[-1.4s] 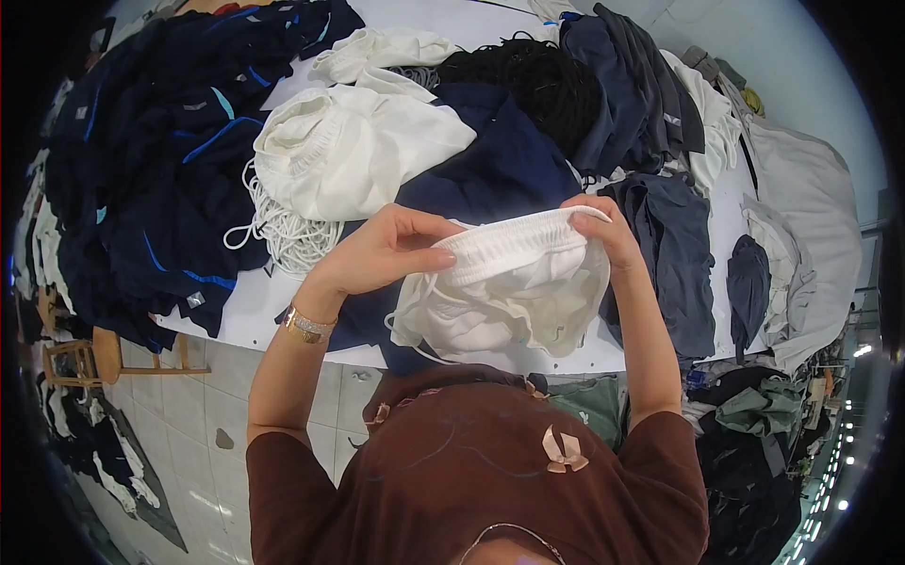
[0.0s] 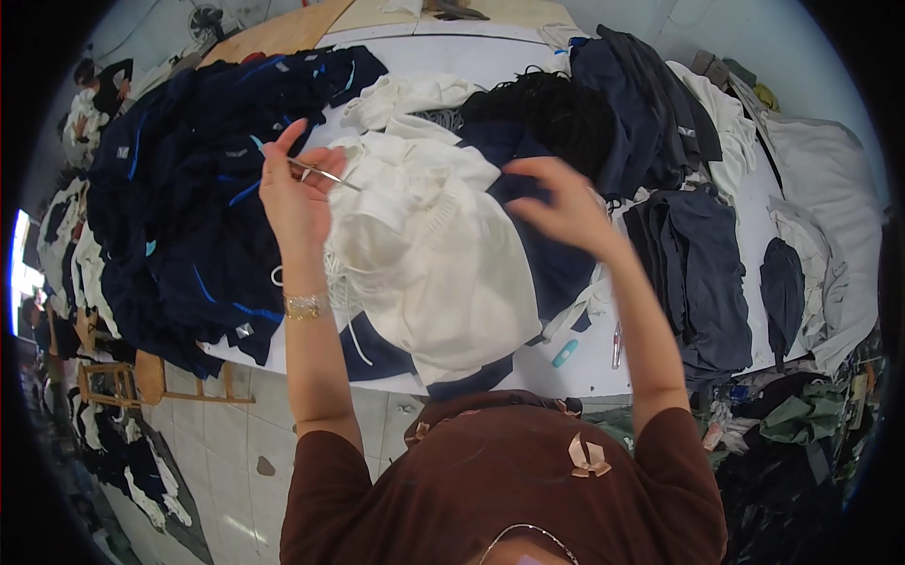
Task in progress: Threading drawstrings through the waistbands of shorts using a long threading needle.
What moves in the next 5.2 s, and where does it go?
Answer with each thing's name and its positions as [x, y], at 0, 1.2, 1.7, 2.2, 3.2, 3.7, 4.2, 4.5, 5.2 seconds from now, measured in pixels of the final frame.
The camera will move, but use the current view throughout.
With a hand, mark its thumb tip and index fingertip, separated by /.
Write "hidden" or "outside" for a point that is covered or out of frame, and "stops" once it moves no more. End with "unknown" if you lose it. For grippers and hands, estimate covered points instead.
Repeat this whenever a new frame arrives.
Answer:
white shorts with navy trim: [445, 275] [490, 244] [473, 264] [509, 275] [522, 297] stops
long metal threading needle: [325, 174] hidden hidden [247, 208] [579, 179] [588, 214] [580, 247] [571, 257] [533, 176]
white drawstring: [358, 343] [389, 334] [511, 132] [503, 170] [492, 227] [495, 229] [492, 225] [472, 232] [444, 234]
left hand: [261, 149]/[300, 125] [406, 129]/[395, 114] [444, 128]/[427, 115] [137, 184]/[174, 176] [501, 236]/[498, 222] [502, 223]/[497, 216] [493, 229]/[486, 225] [483, 227]/[478, 227] [417, 186]/[425, 189]
right hand: [523, 207]/[520, 173] [567, 158]/[561, 132] [529, 232]/[538, 158] [575, 199]/[580, 181] [546, 196]/[530, 194] [533, 224]/[521, 219] [522, 227]/[522, 219] [510, 236]/[509, 226] [524, 254]/[519, 238]

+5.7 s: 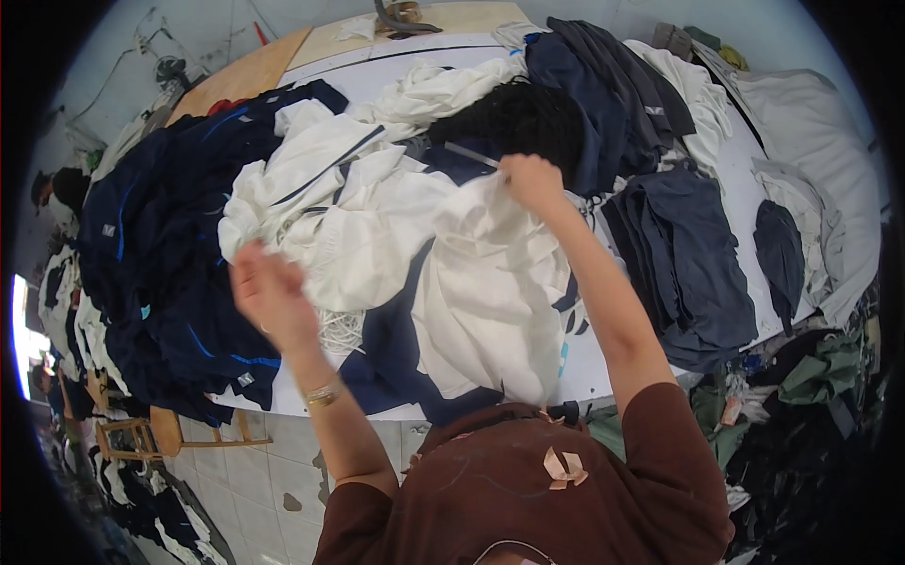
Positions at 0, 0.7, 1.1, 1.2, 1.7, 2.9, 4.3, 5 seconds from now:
white shorts with navy trim: [488, 290] [507, 308] [499, 326] [494, 330] [444, 323] [485, 364] [465, 341] outside
long metal threading needle: [474, 155] hidden hidden hidden hidden [508, 259] [448, 263] [801, 83]
white drawstring: [474, 254] [547, 243] [554, 213] [529, 211] hidden hidden [411, 266] hidden
left hand: [254, 245]/[262, 243] [552, 183]/[566, 184] [507, 207]/[504, 205] [512, 206]/[509, 204] [467, 107]/[457, 101] [368, 229]/[380, 219] [351, 291]/[364, 233] [300, 163]/[321, 155]
right hand: [512, 178]/[507, 171] [519, 299]/[528, 294] [558, 242]/[559, 258] [544, 228]/[549, 242] [503, 265]/[510, 267] [529, 253]/[532, 253] [475, 285]/[465, 258] [756, 93]/[672, 42]

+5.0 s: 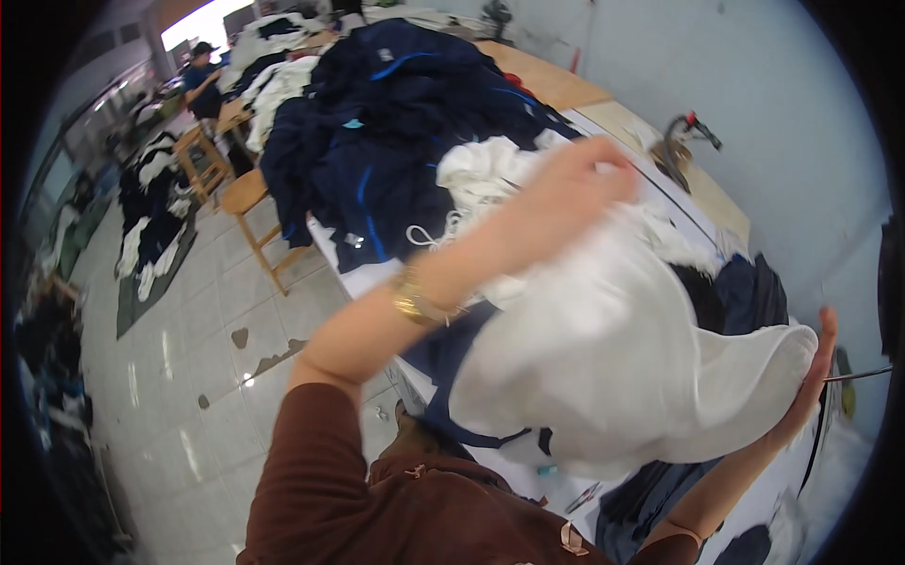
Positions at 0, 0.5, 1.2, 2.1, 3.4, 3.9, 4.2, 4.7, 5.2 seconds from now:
white shorts with navy trim: [615, 360] [650, 358] [232, 128] [357, 87] stops
white shorts with gray logo: [526, 252] [526, 252] [526, 252] [556, 245] [663, 212] [669, 241] [687, 190] [670, 216] [649, 237]
long metal threading needle: [855, 374] [816, 340] [663, 373] [593, 305] [782, 229] [722, 115] [785, 243] [811, 224] [839, 192]
left hand: [626, 189]/[628, 196] [601, 458]/[612, 241] [322, 73]/[312, 58] [596, 197]/[584, 209] [650, 69]/[597, 46] [715, 152]/[723, 115] [579, 0]/outside [557, 34]/[567, 31] [661, 42]/[659, 31]
right hand: [823, 360]/[805, 311] [719, 324]/[693, 178] [655, 346]/[656, 326] [557, 307]/[566, 311] [787, 266]/[782, 247] [767, 152]/[780, 110] [806, 247]/[796, 220] [814, 252]/[802, 238] [811, 221]/[797, 192]

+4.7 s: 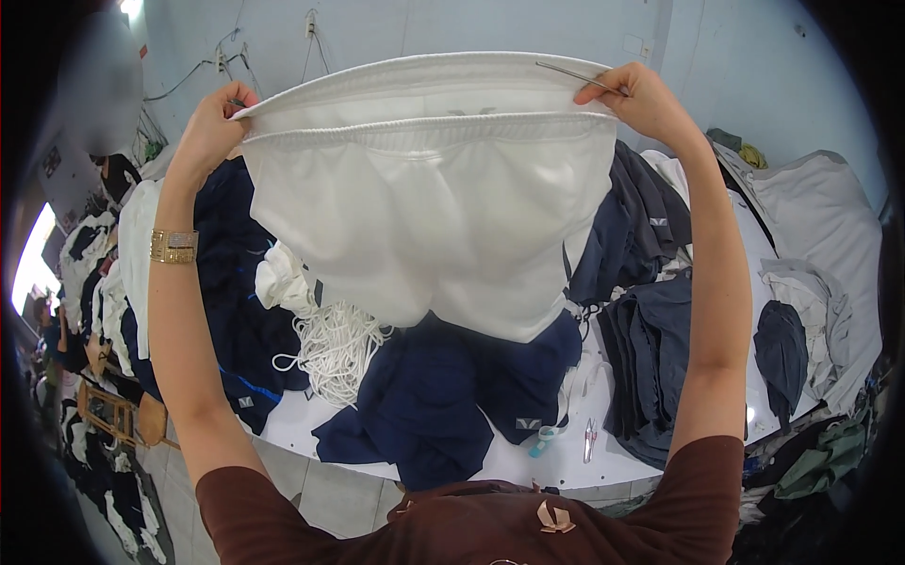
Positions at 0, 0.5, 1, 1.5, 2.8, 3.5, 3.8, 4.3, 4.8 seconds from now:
white shorts with gray logo: [431, 198] [413, 241] [461, 236] [385, 332] [450, 419] stops
long metal threading needle: [580, 78] [571, 28] hidden hidden hidden hidden [532, 368] [596, 316] [552, 346]
white drawstring with dark tips: hidden hidden hidden hidden [467, 377] [514, 473] [512, 458] [555, 392] [534, 408]
left hand: [241, 127]/[247, 116] [305, 65]/[303, 53] [443, 227]/[431, 167] [243, 290]/[243, 253] [486, 391]/[471, 369] [476, 476]/[483, 465] [414, 399]/[408, 400] [427, 376]/[423, 376] [483, 392]/[479, 368]
right hand: [601, 99]/[580, 98] [557, 84]/[526, 71] outside [700, 111]/[694, 95] [531, 401]/[528, 414] [532, 393]/[534, 381] [547, 385]/[553, 381] [574, 333]/[565, 330] [534, 349]/[525, 346]

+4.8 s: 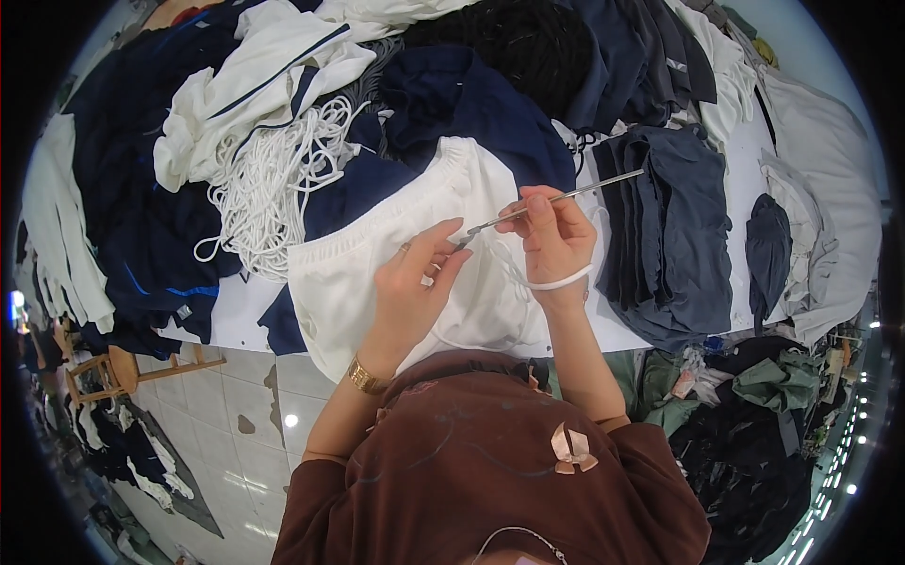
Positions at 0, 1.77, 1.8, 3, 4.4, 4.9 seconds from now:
white shorts with gray logo: [410, 261] [431, 288] [432, 288] [395, 244] hidden [46, 204]
long metal threading needle: [563, 196] [411, 193] [410, 189] [409, 89] [625, 169] [587, 151]
white drawstring with dark tips: [534, 282] [543, 263] [544, 263] [541, 320] [488, 342] [466, 315]
left hand: [460, 253]/[453, 220] [382, 279]/[364, 260] [370, 267]/[349, 248] [434, 341]/[351, 243] unknown
right hand: [537, 198]/[521, 190] [452, 199]/[451, 191] [451, 198]/[451, 191] [425, 165]/[422, 192] [598, 207]/[586, 186] [568, 195]/[550, 180]

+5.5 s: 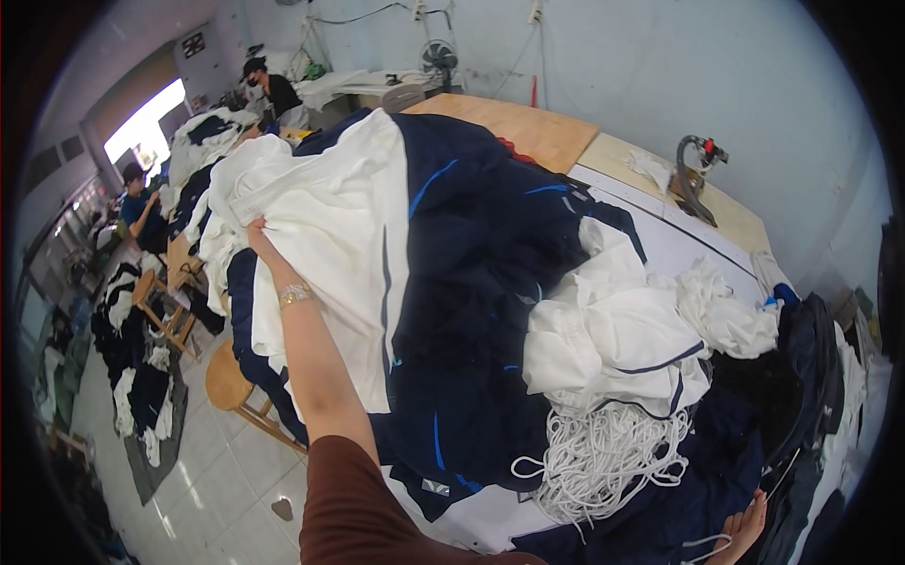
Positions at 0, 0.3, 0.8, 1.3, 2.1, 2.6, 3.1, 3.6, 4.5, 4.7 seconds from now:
white shorts with gray logo: [304, 226] [325, 250] [330, 289] [337, 236] [370, 247] stops
white shorts with navy stripe: [615, 339] [615, 339] [615, 339] [615, 339] [621, 339] [762, 324] [785, 506] [781, 495] [658, 531] [669, 534]
long metal threading needle: [781, 477] [782, 469] [784, 467] [780, 478] [781, 511] [812, 492] [851, 450] [815, 466] [722, 477] hidden
white drawstring with dark tips: [707, 544] [708, 529] [708, 532] outside outside outside hidden outside outside outside
left hand: [262, 217]/[271, 207] [309, 271]/[309, 258] [325, 316]/[324, 301] [405, 184]/[380, 148] [571, 351]/[554, 322] [840, 141]/[834, 142] unknown
right hand: [766, 495]/[759, 489] [768, 485]/[758, 482] [767, 483]/[759, 476] [762, 499]/[757, 490] [759, 534]/[751, 528] [784, 520]/[781, 514] [819, 489]/[819, 479] [790, 501]/[787, 501] [730, 493]/[717, 503] [727, 503]/[713, 514]

